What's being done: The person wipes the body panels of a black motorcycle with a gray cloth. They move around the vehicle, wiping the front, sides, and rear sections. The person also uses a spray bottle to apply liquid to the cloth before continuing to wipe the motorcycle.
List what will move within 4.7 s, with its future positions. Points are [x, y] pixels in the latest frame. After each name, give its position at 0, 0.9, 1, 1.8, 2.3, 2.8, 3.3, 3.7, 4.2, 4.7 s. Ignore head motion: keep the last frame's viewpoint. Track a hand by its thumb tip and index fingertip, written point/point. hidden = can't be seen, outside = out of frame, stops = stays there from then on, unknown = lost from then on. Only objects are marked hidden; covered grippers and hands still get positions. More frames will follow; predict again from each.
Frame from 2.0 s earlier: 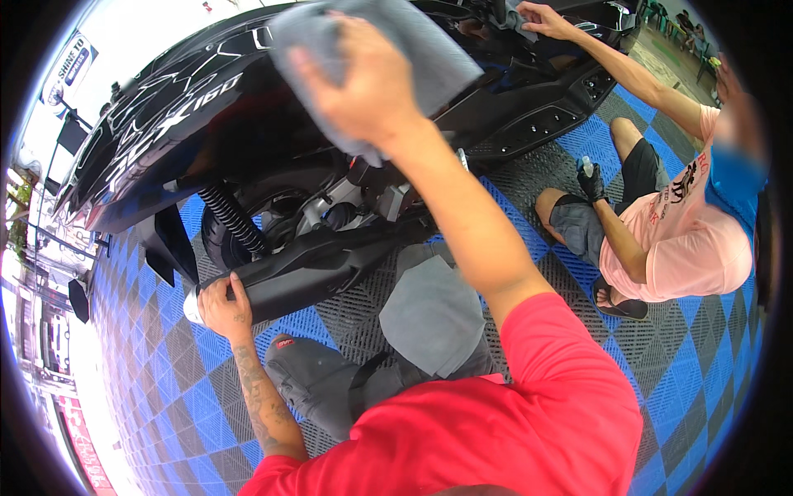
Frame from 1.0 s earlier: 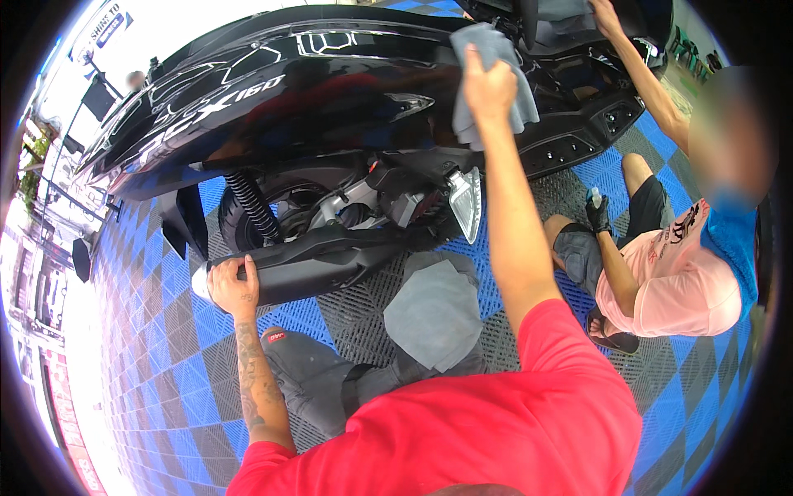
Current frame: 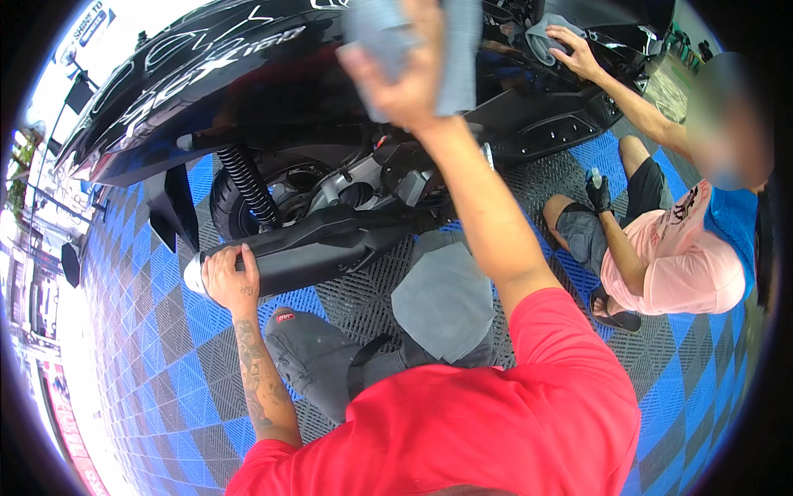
gray microfiber cloth: [411, 52] [542, 77] [541, 79] [409, 62] [415, 48] [212, 118] [182, 115] [181, 96] [102, 143] [109, 130]
left hand: [243, 247]/[239, 251] [248, 244]/[244, 249] [249, 244]/[245, 249] [251, 239]/[247, 244] [255, 239]/[251, 244] [253, 241]/[249, 247] [263, 239]/[258, 242] stops
right hand: [356, 56]/outside [555, 48]/[530, 58] [558, 49]/[532, 58] [348, 67]/[391, 24] [375, 53]/[396, 3] [198, 144]/[168, 107] [170, 140]/[130, 135] [186, 125]/[130, 117] [77, 167]/[85, 151] [75, 173]/[87, 160]

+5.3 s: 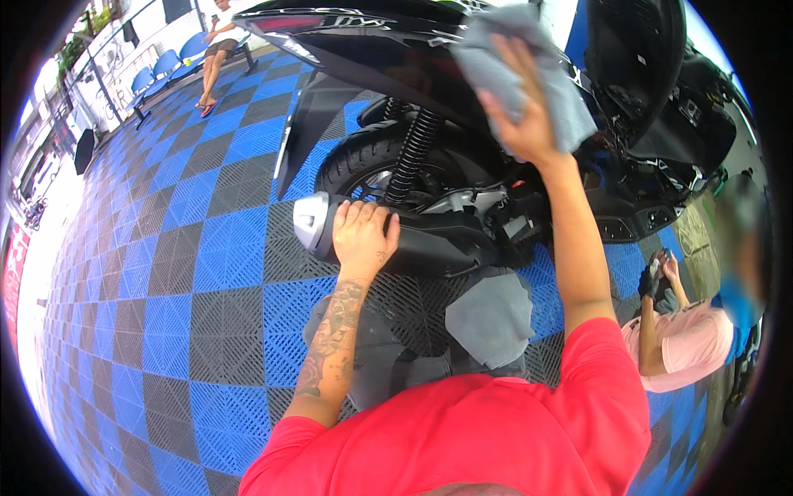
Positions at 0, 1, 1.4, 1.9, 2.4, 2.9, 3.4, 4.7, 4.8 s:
gray microfiber cloth: [523, 81] [659, 174] [531, 61] [471, 49] [471, 48] [466, 40] [589, 125] [606, 155] [595, 135]
right hand: [485, 92]/[488, 51] [680, 168]/[685, 158] [461, 32]/[486, 18] [390, 33]/[421, 7] [403, 10]/outside [399, 32]/[420, 5] [569, 104]/[572, 97] [600, 127]/[590, 131] [569, 99]/[573, 94]

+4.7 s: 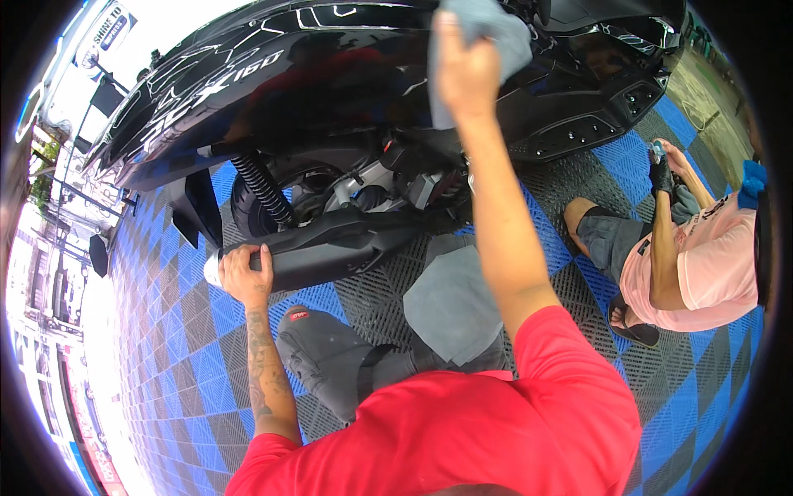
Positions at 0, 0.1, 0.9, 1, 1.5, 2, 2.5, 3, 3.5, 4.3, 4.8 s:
gray microfiber cloth: [481, 50] [410, 42] [561, 149] [475, 123] [533, 70] [387, 155] [302, 310] [227, 230] [382, 256] [233, 495] hidden
gray microfiber cloth: [455, 305] [455, 305] [455, 305] [455, 305] [455, 305] [455, 305] [455, 305] [455, 305] [455, 305] [365, 370] [261, 429]
left hand: [263, 247]/[255, 250] [262, 247]/[254, 250] [263, 244]/[255, 247] [261, 242]/[254, 245] [271, 240]/[262, 243] [269, 245]/[260, 247] [264, 251]/[256, 251] [265, 245]/[255, 242] [433, 315]/[422, 282] [379, 422]/[357, 384] [234, 447]/[247, 413]
right hand: [438, 22]/[444, 32] [313, 39]/[348, 17] [587, 134]/[570, 106] [441, 105]/[471, 76] [540, 34]/[541, 43] [350, 147]/[393, 114] [303, 211]/[285, 222] [233, 162]/[225, 163] [398, 279]/[332, 283] [215, 489]/[218, 452] unknown

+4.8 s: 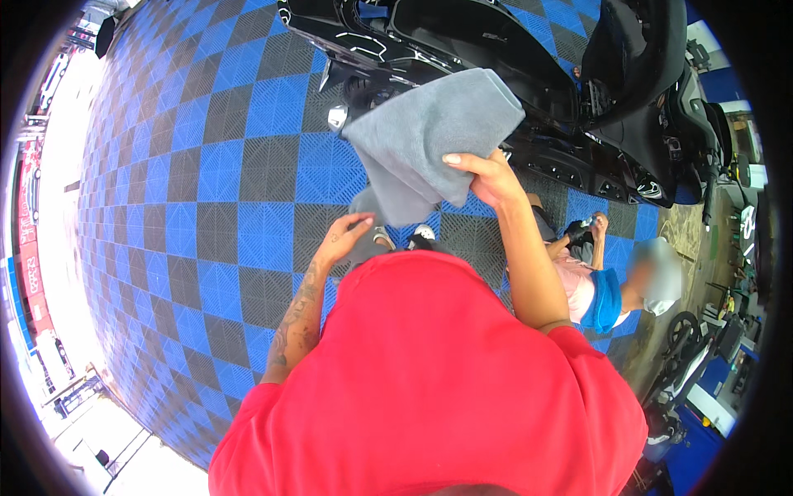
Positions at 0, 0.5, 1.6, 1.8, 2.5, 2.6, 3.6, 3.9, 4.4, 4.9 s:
gray microfiber cloth: [431, 139] [519, 136] [429, 50] [440, 49] [567, 88] [479, 81] [451, 98] [307, 66] [317, 73] outside
gray microfiber cloth: [367, 221] [361, 214] [290, 173] [283, 174] [288, 194] [293, 196] [279, 205] [254, 199] [226, 164] [222, 154]
left hand: [370, 226]/[371, 212] [334, 205]/[335, 205] [281, 163]/[282, 169] [278, 166]/[279, 173] [279, 186]/[280, 195] [281, 187]/[281, 195] [263, 202]/[265, 209] [247, 194]/[249, 202] [223, 158]/[227, 164] [217, 147]/[221, 153]
right hand: [445, 161]/[438, 130] [523, 134]/[527, 124] [419, 51]/[428, 53] [422, 50]/[430, 50] [569, 69]/[562, 78] [451, 73]/[464, 85] [422, 95]/[442, 94] [263, 96]/[272, 67] [277, 97]/[295, 74] outside

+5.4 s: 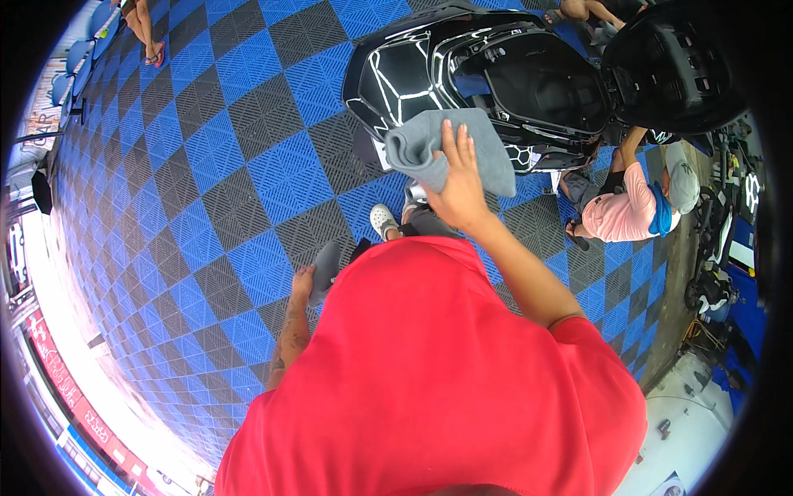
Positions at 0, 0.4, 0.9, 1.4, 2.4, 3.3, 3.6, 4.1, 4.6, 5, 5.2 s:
gray microfiber cloth: [449, 149] [415, 59] [423, 52] [443, 50] [466, 41] outside [452, 131] [404, 105] [403, 109] [328, 243] [309, 207]
gray microfiber cloth: [325, 270] [321, 242] [313, 215] [263, 173] [272, 116] [281, 52] [307, 36] [302, 42] [304, 35] [312, 51] [315, 46]
left hand: [312, 265]/[314, 269] [306, 239]/[307, 243] [296, 212]/[300, 219] [261, 158]/[263, 164] [263, 100]/[262, 109] [307, 46]/[305, 52] [315, 28]/[314, 31] [309, 33]/[307, 37] [309, 27]/[307, 31] [321, 42]/[326, 43] [323, 46]/[339, 51]
right hand: [416, 183]/[423, 154] [361, 60]/[394, 37] [378, 42]/[404, 23] [421, 13]/[457, 11] [462, 12]/[504, 25] outside [434, 156]/[464, 178] [397, 76]/[422, 109] [413, 74]/[440, 103] [334, 285]/[350, 284] [326, 252]/[351, 235]

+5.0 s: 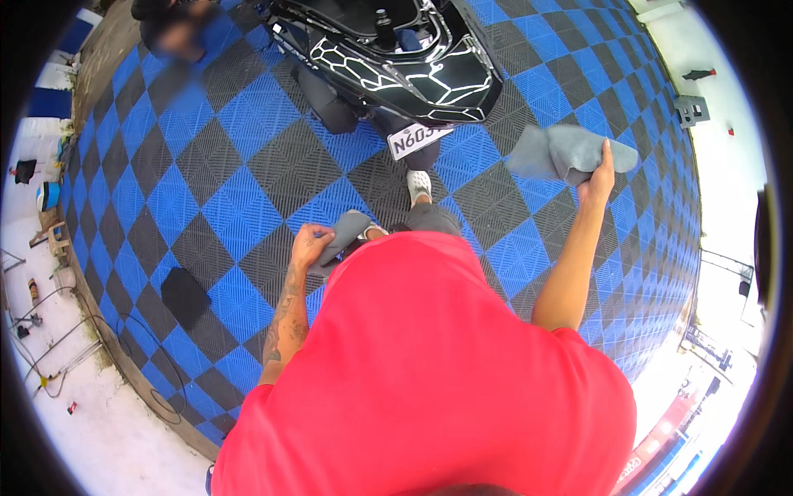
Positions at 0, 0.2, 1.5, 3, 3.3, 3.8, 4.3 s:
gray microfiber cloth: [570, 153] [561, 164] [451, 270] [238, 253] [251, 187] [202, 113] [156, 82]
gray microfiber cloth: [341, 241] [356, 227] [388, 354] [217, 362] [211, 288] [166, 209] [113, 166]
left hand: [331, 233]/[326, 230] [357, 216]/[355, 200] [389, 314]/[385, 302] [176, 335]/[148, 311] [168, 251]/[145, 222] [131, 166]/[119, 148] [113, 119]/[114, 106]
right hand: [605, 138]/[593, 132] [600, 138]/[574, 128] [526, 262]/[515, 236] [325, 189]/[305, 159] [328, 72]/[309, 77] outside/[296, 4] [273, 13]/outside

